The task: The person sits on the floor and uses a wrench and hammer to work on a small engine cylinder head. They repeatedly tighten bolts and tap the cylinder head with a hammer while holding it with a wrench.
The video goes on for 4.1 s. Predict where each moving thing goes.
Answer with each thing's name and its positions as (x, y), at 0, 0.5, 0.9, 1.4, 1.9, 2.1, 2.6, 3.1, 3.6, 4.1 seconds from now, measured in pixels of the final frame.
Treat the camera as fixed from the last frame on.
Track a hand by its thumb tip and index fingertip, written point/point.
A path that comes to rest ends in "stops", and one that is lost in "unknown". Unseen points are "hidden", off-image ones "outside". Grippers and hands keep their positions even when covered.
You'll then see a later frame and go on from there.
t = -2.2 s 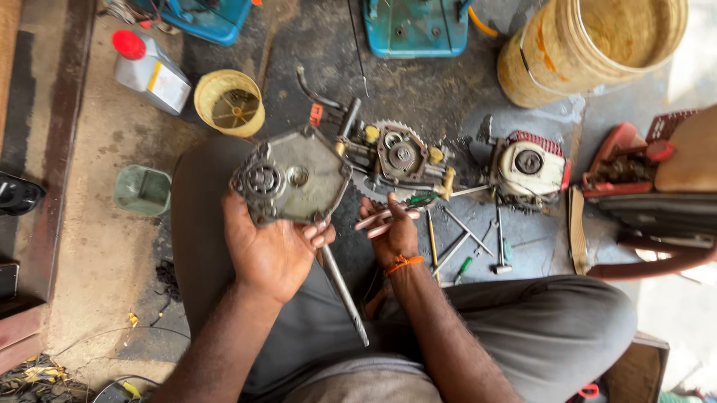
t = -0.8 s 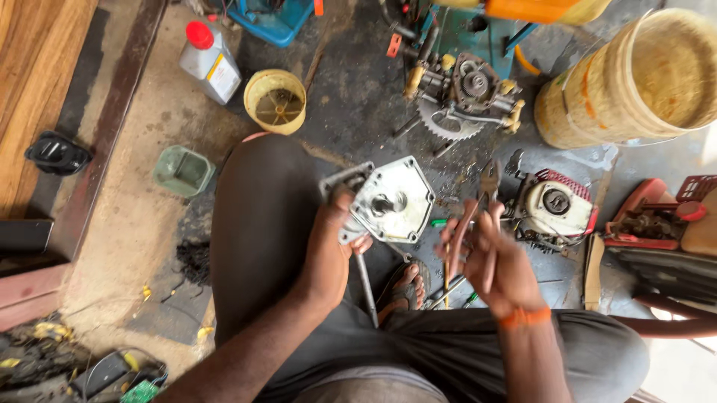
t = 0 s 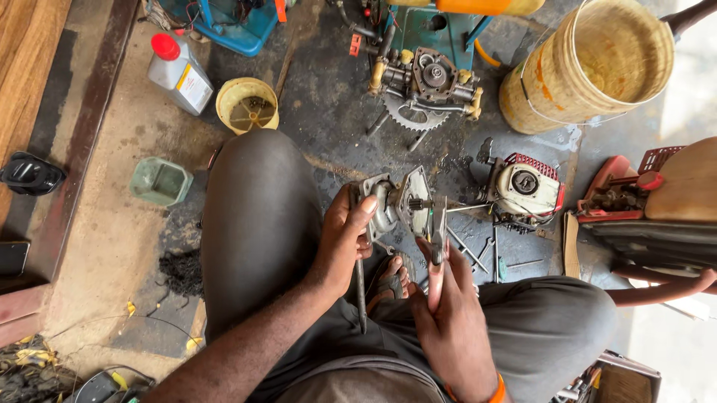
grey metal clutch housing: (394, 205) (386, 201) (378, 206) (386, 188) (391, 196) (388, 207) (414, 213) (376, 219) (413, 213) (417, 190)
pink-handled pliers: (437, 252) (416, 244) (405, 244) (417, 224) (420, 242) (415, 259) (426, 290) (399, 277) (426, 287) (395, 257)
long two-pronged steel wrench: (360, 274) (346, 274) (339, 273) (341, 268) (349, 268) (352, 285) (383, 228) (408, 301) (425, 295) (435, 271)
left hand: (370, 201)/(373, 202) (369, 205)/(370, 199) (330, 188)/(357, 205) (337, 167)/(359, 200) (320, 185)/(356, 215) (323, 202)/(360, 212) (360, 248)/(391, 257) (404, 278)/(353, 229) (409, 286)/(400, 300) (417, 228)/(422, 229)
right hand: (415, 294)/(427, 238) (400, 285)/(417, 238) (402, 277)/(399, 243) (415, 255)/(411, 220) (398, 271)/(391, 250) (382, 298)/(385, 250) (403, 341)/(394, 295) (375, 325)/(379, 292) (412, 305)/(392, 280) (445, 253)/(426, 248)

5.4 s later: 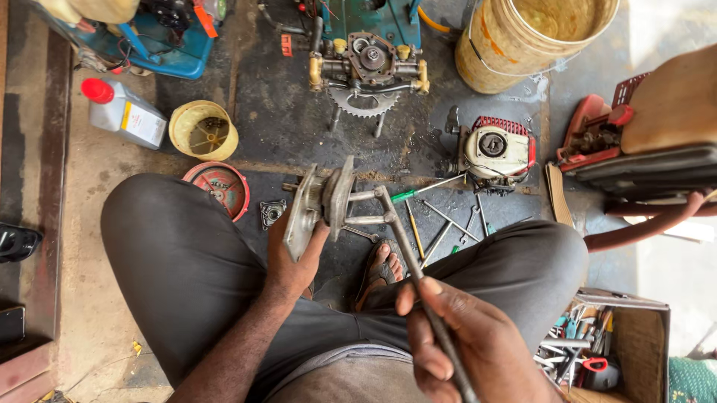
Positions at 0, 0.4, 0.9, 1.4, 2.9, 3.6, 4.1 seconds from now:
grey metal clutch housing: (319, 204) (317, 209) (340, 164) (319, 144) (310, 116) (320, 133) (314, 129)
long two-pronged steel wrench: (417, 280) (408, 281) (405, 191) (361, 145) (340, 123) (343, 137) (337, 148)
left hand: (325, 223)/(322, 209) (325, 225)/(321, 209) (330, 183)/(320, 188) (312, 158)/(306, 165) (302, 132)/(291, 128) (314, 146)/(299, 139) (312, 139)/(300, 147)
right hand: (436, 285)/(405, 311) (413, 296)/(393, 325) (401, 178)/(388, 210) (360, 139)/(360, 156) (338, 128)/(343, 137) (344, 149)/(351, 137) (327, 148)/(331, 156)

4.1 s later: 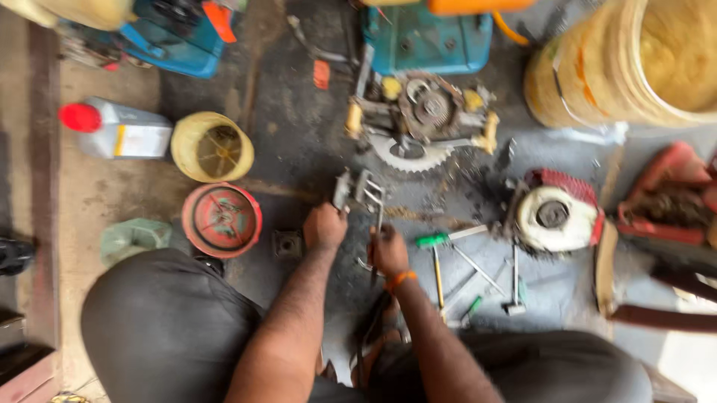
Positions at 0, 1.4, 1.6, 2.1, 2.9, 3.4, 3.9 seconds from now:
grey metal clutch housing: (353, 189) (352, 195) (351, 194) (347, 187) (357, 190) (337, 205) (336, 208)
pink-handled pliers: hidden hidden hidden hidden (349, 218) (321, 230) (320, 233)
long two-pronged steel wrench: (379, 222) (382, 214) (381, 219) (373, 222) (384, 232) (397, 224) (370, 226)
left hand: (350, 203)/(335, 208) (345, 219)/(329, 214) (341, 218)/(330, 212) (335, 206)/(325, 207) (356, 211)/(339, 215) (329, 232)/(316, 226) (329, 234)/(317, 228)
right hand: (368, 224)/(369, 226) (370, 235)/(379, 225) (369, 231)/(375, 228) (366, 232)/(360, 239) (374, 253)/(371, 252) (398, 231)/(379, 241) (367, 230)/(351, 246)

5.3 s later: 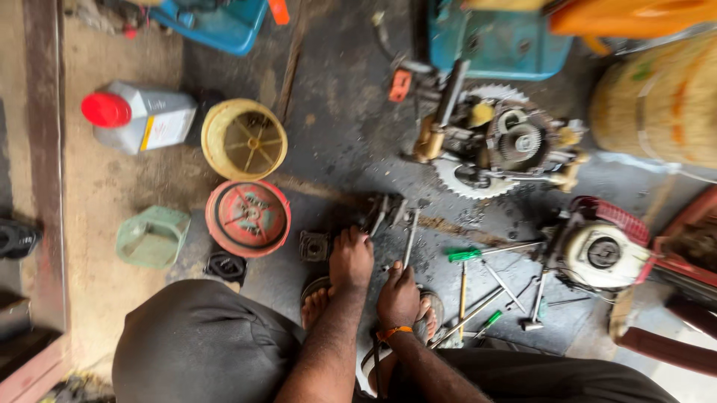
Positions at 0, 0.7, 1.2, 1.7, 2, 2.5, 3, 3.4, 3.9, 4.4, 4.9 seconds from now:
long two-pronged steel wrench: (409, 246) (407, 251) (410, 233) (420, 247) (435, 254) (440, 249) (410, 278) stops
right hand: (398, 260)/(399, 270) (394, 261)/(395, 270) (395, 236)/(408, 234) (413, 256)/(415, 256) (429, 255)/(424, 269) (425, 271)/(433, 273) (390, 206)/(406, 204) (388, 216)/(401, 200) (398, 206)/(397, 200) (403, 207)/(399, 193) (412, 202)/(406, 193)

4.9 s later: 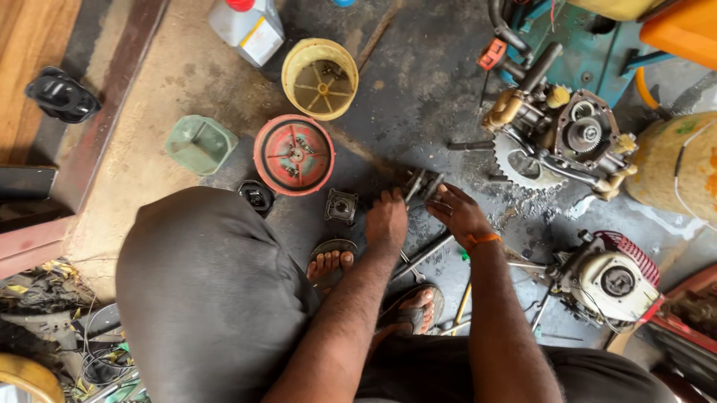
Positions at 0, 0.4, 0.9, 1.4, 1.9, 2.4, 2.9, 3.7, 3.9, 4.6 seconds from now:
grey metal clutch housing: (422, 187) (416, 184) (410, 185) (409, 190) (407, 188) (406, 189) (412, 171) (416, 175) stops
long two-pronged steel wrench: (423, 254) (423, 254) (431, 257) (454, 230) (445, 219) (440, 214) (442, 197) (446, 206) stops
left hand: (406, 204)/(395, 198) (394, 200)/(393, 195) (409, 216)/(381, 206) (397, 214)/(383, 208) (395, 212)/(383, 206) (395, 214)/(387, 210) (393, 197)/(384, 190) (397, 197)/(388, 190) stops
right hand: (445, 187)/(438, 182) (428, 187)/(433, 170) (431, 219)/(442, 230) (434, 233)/(435, 241) (424, 223)/(422, 226) (412, 235)/(415, 240) (425, 223)/(428, 213) (447, 223)/(432, 241) stops

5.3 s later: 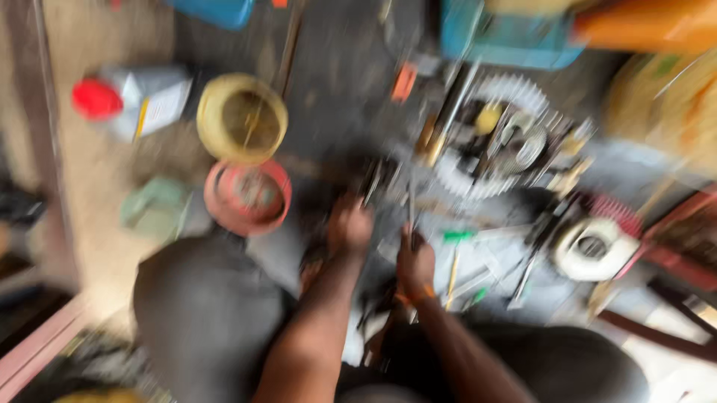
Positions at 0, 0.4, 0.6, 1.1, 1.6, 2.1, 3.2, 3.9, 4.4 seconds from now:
grey metal clutch housing: (379, 177) (386, 178) (385, 175) (383, 172) (377, 162) (367, 171) (388, 185) (409, 324) (431, 341)
pink-handled pliers: hidden hidden hidden hidden hidden hidden (361, 234) (373, 330) (387, 348)
long two-pronged steel wrench: (411, 210) (409, 214) (408, 213) (407, 207) (406, 192) (407, 206) (398, 248) hidden hidden
left hand: (363, 210)/(352, 207) (364, 199)/(354, 192) (364, 195)/(353, 189) (364, 195)/(354, 191) (359, 182)/(353, 181) (357, 193)/(344, 188) (376, 225)/(377, 218) (386, 322)/(394, 305) (391, 349)/(406, 319)
right hand: (404, 230)/(398, 241) (397, 216)/(395, 225) (403, 218)/(396, 226) (401, 222)/(394, 228) (391, 205)/(402, 204) (398, 208)/(389, 212) (421, 210)/(441, 189) (418, 388)/(457, 363) (448, 389)/(447, 381)

